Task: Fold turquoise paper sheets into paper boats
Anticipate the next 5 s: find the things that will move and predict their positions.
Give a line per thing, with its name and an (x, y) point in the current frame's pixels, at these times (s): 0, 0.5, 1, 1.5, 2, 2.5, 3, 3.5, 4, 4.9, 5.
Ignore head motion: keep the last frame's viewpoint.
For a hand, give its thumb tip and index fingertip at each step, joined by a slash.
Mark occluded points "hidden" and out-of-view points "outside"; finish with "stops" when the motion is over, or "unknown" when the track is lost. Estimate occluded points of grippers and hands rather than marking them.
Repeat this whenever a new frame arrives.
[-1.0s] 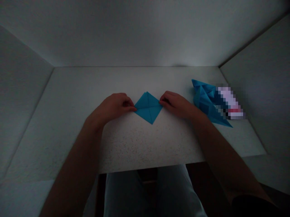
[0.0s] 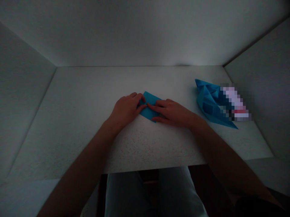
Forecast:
turquoise folded paper boat: (150, 107) (151, 107) (148, 108) (153, 93) (151, 110) (150, 113) (151, 116) (151, 116) (151, 116) (153, 111) (152, 106)
left hand: (144, 105)/(143, 102) (144, 107)/(143, 102) (143, 106)/(140, 96) (140, 94)/(139, 94) (146, 116)/(144, 113) (142, 117)/(140, 104) (141, 112)/(141, 108) (143, 113)/(138, 111) (145, 113)/(137, 110) (144, 109)/(147, 106) (143, 105)/(146, 104)
right hand: (152, 118)/(146, 106) (165, 109)/(160, 102) (158, 104)/(162, 103) (167, 96)/(171, 97) (162, 115)/(159, 113) (160, 114)/(159, 109) (164, 109)/(161, 108) (157, 116)/(150, 107) (164, 114)/(158, 112) (162, 105)/(159, 104) (161, 106)/(158, 100)

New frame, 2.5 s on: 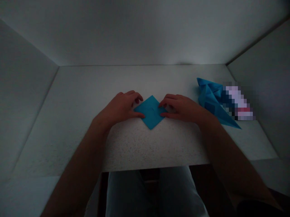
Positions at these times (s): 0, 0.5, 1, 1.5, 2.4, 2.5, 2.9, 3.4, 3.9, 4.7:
turquoise folded paper boat: (151, 112) (152, 114) (152, 115) (152, 115) (154, 110) (153, 105) (152, 100) (158, 94) (162, 97) (156, 101)
left hand: (142, 116)/(141, 103) (141, 111)/(142, 107) (144, 112)/(139, 110) (146, 112)/(138, 109) (145, 108)/(148, 105) (144, 104)/(146, 103) (146, 99)/(144, 87) (152, 105)/(151, 92) (155, 108)/(157, 97) (150, 101)/(156, 90)
right hand: (161, 113)/(160, 108) (165, 108)/(162, 107) (158, 115)/(151, 106) (165, 113)/(159, 111) (163, 104)/(160, 103) (162, 104)/(159, 99) (163, 103)/(160, 92) (162, 99)/(162, 89) (161, 102)/(161, 91) (163, 100)/(157, 89)

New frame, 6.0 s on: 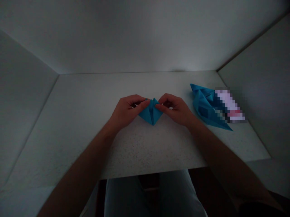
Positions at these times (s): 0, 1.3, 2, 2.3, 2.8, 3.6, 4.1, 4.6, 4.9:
turquoise folded paper boat: (152, 112) (147, 98) (152, 95) (151, 95) (152, 94) (148, 94) (148, 94) (150, 94) (225, 128)
left hand: (150, 101)/(150, 103) (149, 104)/(144, 95) (141, 88)/(138, 93) (132, 82)/(132, 93) (126, 80)/(130, 91) (129, 86)/(131, 87) (128, 89)/(128, 90) (122, 87)/(123, 89) (122, 97)/(124, 98)
right hand: (155, 106)/(160, 107) (166, 101)/(169, 96) (163, 95)/(161, 105) (169, 90)/(164, 108) (181, 83)/(163, 85) (168, 89)/(164, 90) (161, 99)/(164, 88) (160, 104)/(160, 103) (242, 146)/(245, 148)

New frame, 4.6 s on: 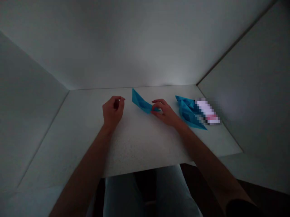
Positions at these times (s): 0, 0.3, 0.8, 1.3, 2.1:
turquoise folded paper boat: (144, 104) (190, 125) (219, 138) stops
turquoise folded paper boat: (189, 116) (189, 116) (189, 116) (189, 116) (170, 138)
left hand: (122, 100)/(123, 101) (123, 108)/(124, 108) (131, 150)/(128, 144) (133, 151)/(131, 146) (133, 155)/(130, 143)
right hand: (152, 112)/(152, 111) (204, 137)/(205, 138) (223, 149)/(218, 147) (209, 155)/(207, 150) (177, 157)/(173, 152)

